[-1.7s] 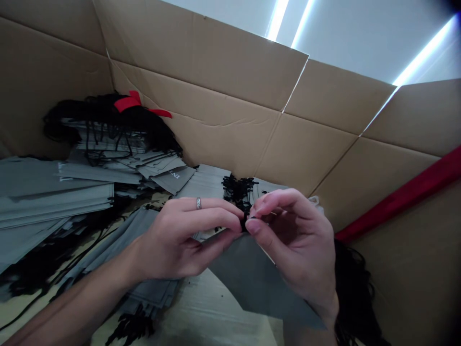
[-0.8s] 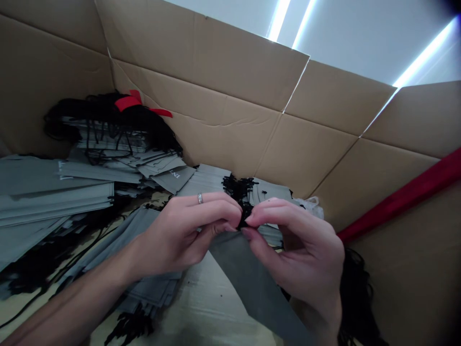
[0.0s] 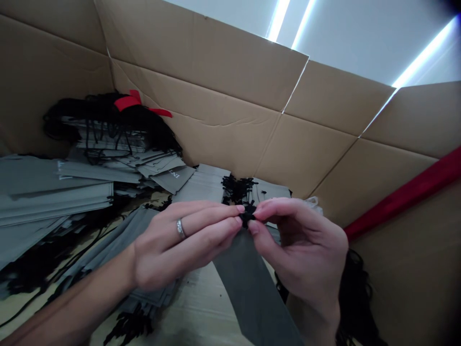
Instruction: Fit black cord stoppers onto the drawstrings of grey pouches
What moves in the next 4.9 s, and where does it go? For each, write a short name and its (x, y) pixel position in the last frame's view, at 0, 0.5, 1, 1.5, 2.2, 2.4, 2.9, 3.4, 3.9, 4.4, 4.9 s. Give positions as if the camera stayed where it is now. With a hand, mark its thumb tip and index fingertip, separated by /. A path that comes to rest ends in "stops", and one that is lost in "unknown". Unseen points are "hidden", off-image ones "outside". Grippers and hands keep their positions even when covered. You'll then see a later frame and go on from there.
grey drawstring pouch: (251, 286) (248, 293) (228, 283) (219, 277) (216, 287) (224, 253) (204, 273) (210, 309) (183, 308) (196, 278) (197, 269)
right hand: (251, 224)/(255, 221) (248, 227)/(251, 227) (249, 224)/(253, 225) (238, 242)/(240, 237) (242, 235)/(246, 234) (238, 226)/(238, 219) (231, 230)/(229, 230) (228, 252)/(231, 249) (242, 226)/(245, 225) (223, 235)/(234, 238) (218, 241)/(235, 263)

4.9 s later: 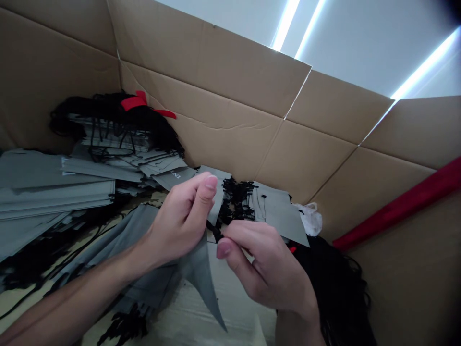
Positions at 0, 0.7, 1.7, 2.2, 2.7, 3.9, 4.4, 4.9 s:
grey drawstring pouch: (198, 269) (212, 263) (210, 244) (198, 252) (183, 270) (230, 272) (230, 277) (226, 275)
left hand: (216, 178)/(203, 207) (220, 200)/(212, 212) (217, 185)/(212, 200) (211, 179)/(208, 202) (217, 169)/(199, 211) (223, 232)/(229, 238) (230, 244)/(231, 249) (238, 229)/(225, 232)
right hand: (219, 242)/(235, 265) (223, 238)/(231, 255) (224, 233)/(228, 256) (234, 222)/(233, 223) (235, 230)/(237, 243) (239, 231)/(245, 237) (232, 243)/(235, 247) (237, 236)/(242, 245)

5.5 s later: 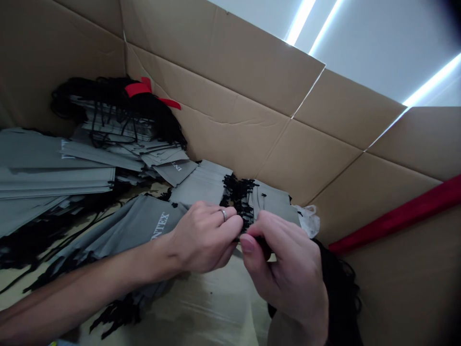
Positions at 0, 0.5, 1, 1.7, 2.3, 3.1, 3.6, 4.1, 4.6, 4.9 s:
grey drawstring pouch: (232, 252) (236, 258) (227, 250) (205, 209) (165, 230) (153, 249) (164, 252) stops
grey drawstring pouch: (202, 185) (202, 185) (202, 185) (202, 185) (202, 185) (202, 185) (190, 186) (189, 163) (212, 177) (188, 193)
left hand: (242, 231)/(228, 244) (244, 234)/(236, 252) (233, 223)/(216, 232) (202, 187)/(178, 188) (153, 158)/(135, 165) (164, 173)/(150, 177) (175, 184)/(156, 189) (221, 182)/(208, 184) unknown
right hand: (245, 230)/(251, 254) (247, 229)/(251, 252) (277, 195)/(276, 208) (232, 193)/(236, 189) (174, 203)/(178, 197) (166, 212)/(177, 207) (208, 191)/(214, 183) (194, 221)/(197, 191) (229, 210)/(233, 219) (232, 215)/(232, 221)

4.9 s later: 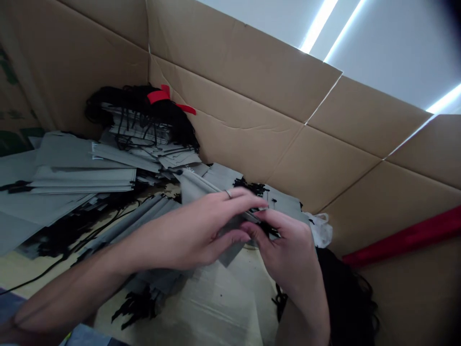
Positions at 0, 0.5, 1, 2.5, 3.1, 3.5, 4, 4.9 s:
grey drawstring pouch: (209, 197) (245, 228) (230, 266) (243, 270) (248, 261) (235, 277) (247, 268) (248, 275)
left hand: (246, 226)/(258, 210) (254, 214)/(260, 214) (259, 213)/(264, 215) (244, 231)/(245, 236) (248, 224)/(244, 233) (247, 230)/(249, 234) unknown
right hand: (247, 219)/(247, 226) (266, 213)/(290, 214) (265, 216)/(264, 213) (257, 234)/(257, 233) (262, 224)/(257, 227) (262, 231)/(262, 229) (262, 223)/(258, 222) (270, 225)/(269, 227)

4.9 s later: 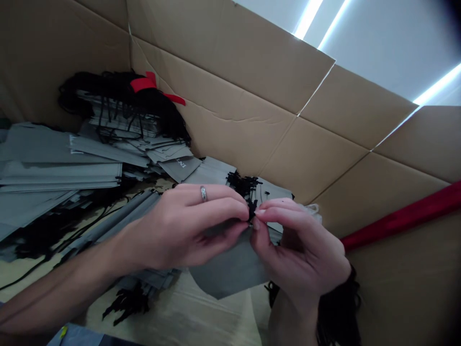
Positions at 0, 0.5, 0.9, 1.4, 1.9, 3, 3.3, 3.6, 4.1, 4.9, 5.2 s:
grey drawstring pouch: (229, 269) (234, 263) (230, 273) (233, 261) (233, 264) (221, 295) (234, 270) (235, 256) (240, 247) (242, 253) (244, 248)
left hand: (245, 224)/(247, 224) (237, 228)/(245, 222) (245, 222)/(248, 229) (250, 225)/(257, 220) (240, 226)/(239, 227) (245, 230)/(246, 240) (251, 229)/(258, 223) (256, 221)/(262, 208) (252, 219)/(258, 211) (251, 223)/(259, 214) (251, 219)/(257, 210)
right hand: (259, 217)/(257, 218) (262, 213)/(260, 213) (265, 217)/(263, 217) (266, 216)/(267, 215) (261, 217)/(258, 220) (262, 229)/(266, 230) (264, 223)/(268, 220) (261, 220)/(261, 220) (260, 218)/(263, 215) (258, 217)/(261, 216) (257, 215)/(257, 212)

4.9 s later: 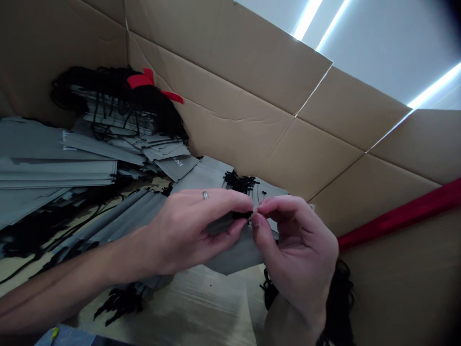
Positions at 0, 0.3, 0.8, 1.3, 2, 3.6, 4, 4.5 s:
grey drawstring pouch: (236, 252) (239, 247) (231, 247) (219, 267) (199, 290) (176, 327) (205, 267) (213, 268)
left hand: (246, 222)/(254, 213) (246, 218)/(252, 209) (246, 222)/(242, 228) (234, 227)/(236, 237) (224, 238)/(218, 257) (239, 298)/(203, 325) (227, 221)/(226, 243) (237, 224)/(238, 234)
right hand: (254, 216)/(256, 215) (252, 214)/(252, 211) (260, 210)/(262, 213) (245, 236)/(244, 229) (238, 239)/(247, 225) (241, 306)/(226, 287) (229, 242)/(238, 228) (242, 223)/(249, 219)

